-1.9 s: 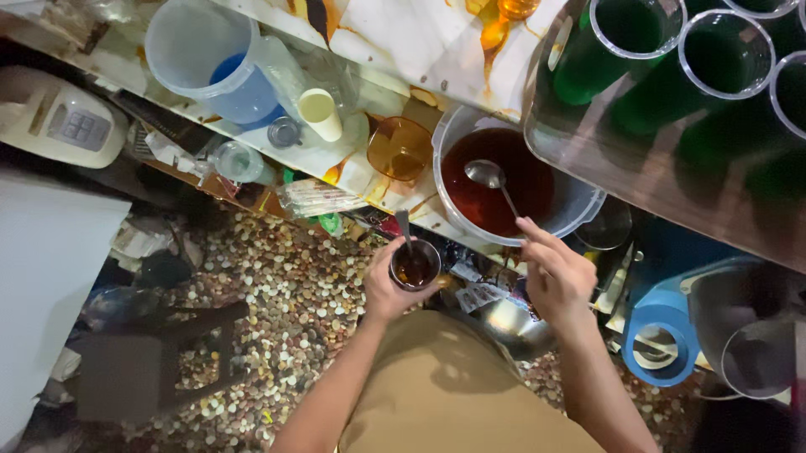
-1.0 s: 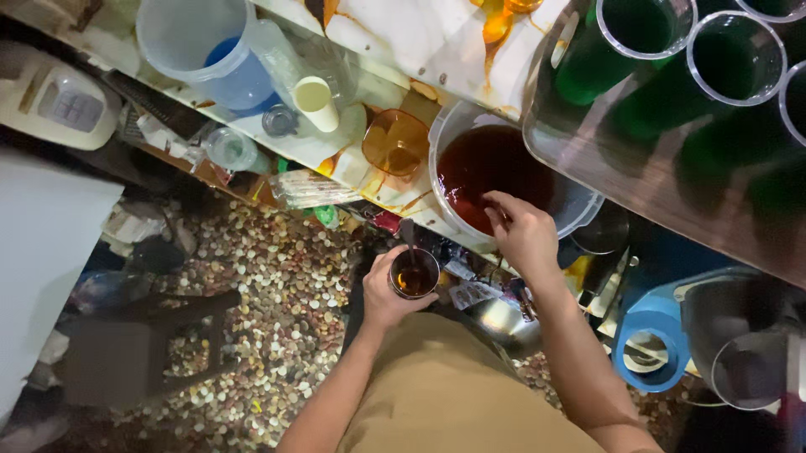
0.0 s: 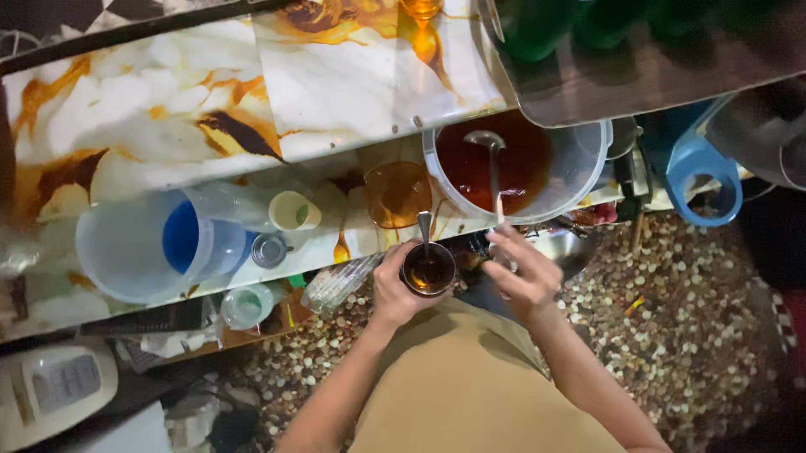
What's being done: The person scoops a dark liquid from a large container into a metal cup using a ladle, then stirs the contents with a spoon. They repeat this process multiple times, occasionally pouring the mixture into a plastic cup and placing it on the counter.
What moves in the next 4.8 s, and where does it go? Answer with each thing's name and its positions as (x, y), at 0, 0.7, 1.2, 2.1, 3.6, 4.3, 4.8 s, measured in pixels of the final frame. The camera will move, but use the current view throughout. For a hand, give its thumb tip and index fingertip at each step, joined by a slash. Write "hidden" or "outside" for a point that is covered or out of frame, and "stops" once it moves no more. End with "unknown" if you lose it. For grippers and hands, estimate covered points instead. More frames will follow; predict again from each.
small metal cup: (428, 269) (405, 272) (389, 272) (393, 252) (462, 279) (477, 252) (456, 259)
long-handled metal ladle: (495, 176) (494, 178) (458, 214) (411, 186) (394, 171) stops
small metal spoon: (426, 239) (397, 241) (377, 242) (385, 226) (470, 284) (500, 253) (474, 258)
left hand: (449, 285)/(423, 245) (428, 288)/(404, 251) (418, 290)/(387, 249) (418, 271)/(376, 228) (476, 280)/(442, 257) (502, 256)/(459, 225) (475, 258)/(435, 233)
right hand: (492, 250)/(490, 261) (487, 262)/(484, 273) (522, 290)/(545, 310) (414, 184)/(424, 141) (502, 281)/(480, 281) (515, 254)/(505, 249) (487, 257)/(475, 251)

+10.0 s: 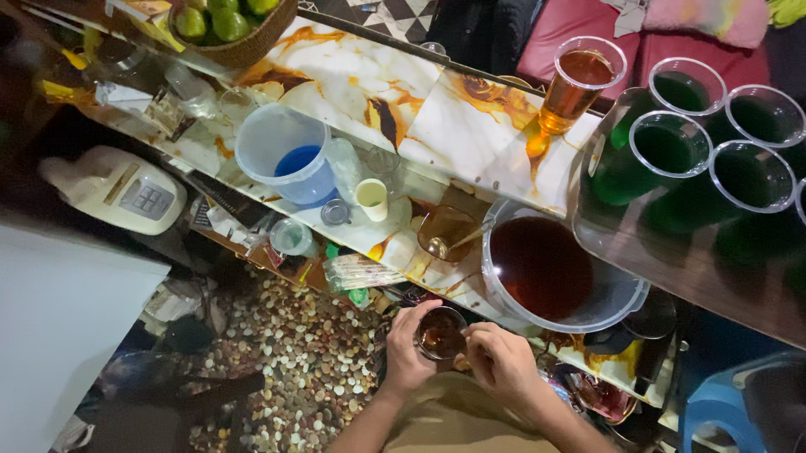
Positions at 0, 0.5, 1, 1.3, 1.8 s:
small metal cup: (441, 333) (435, 335) (410, 322) (393, 312) (381, 298)
small metal spoon: (458, 336) (447, 337) (427, 318) (414, 305) (401, 302)
left hand: (459, 350)/(438, 303) (448, 347)/(432, 303) (431, 340)/(405, 291) (414, 331)/(390, 282) (397, 318)/(384, 268)
right hand: (468, 349)/(472, 340) (456, 347)/(457, 337) (433, 338)/(436, 321) (427, 319)/(425, 311) (411, 308)/(408, 296)

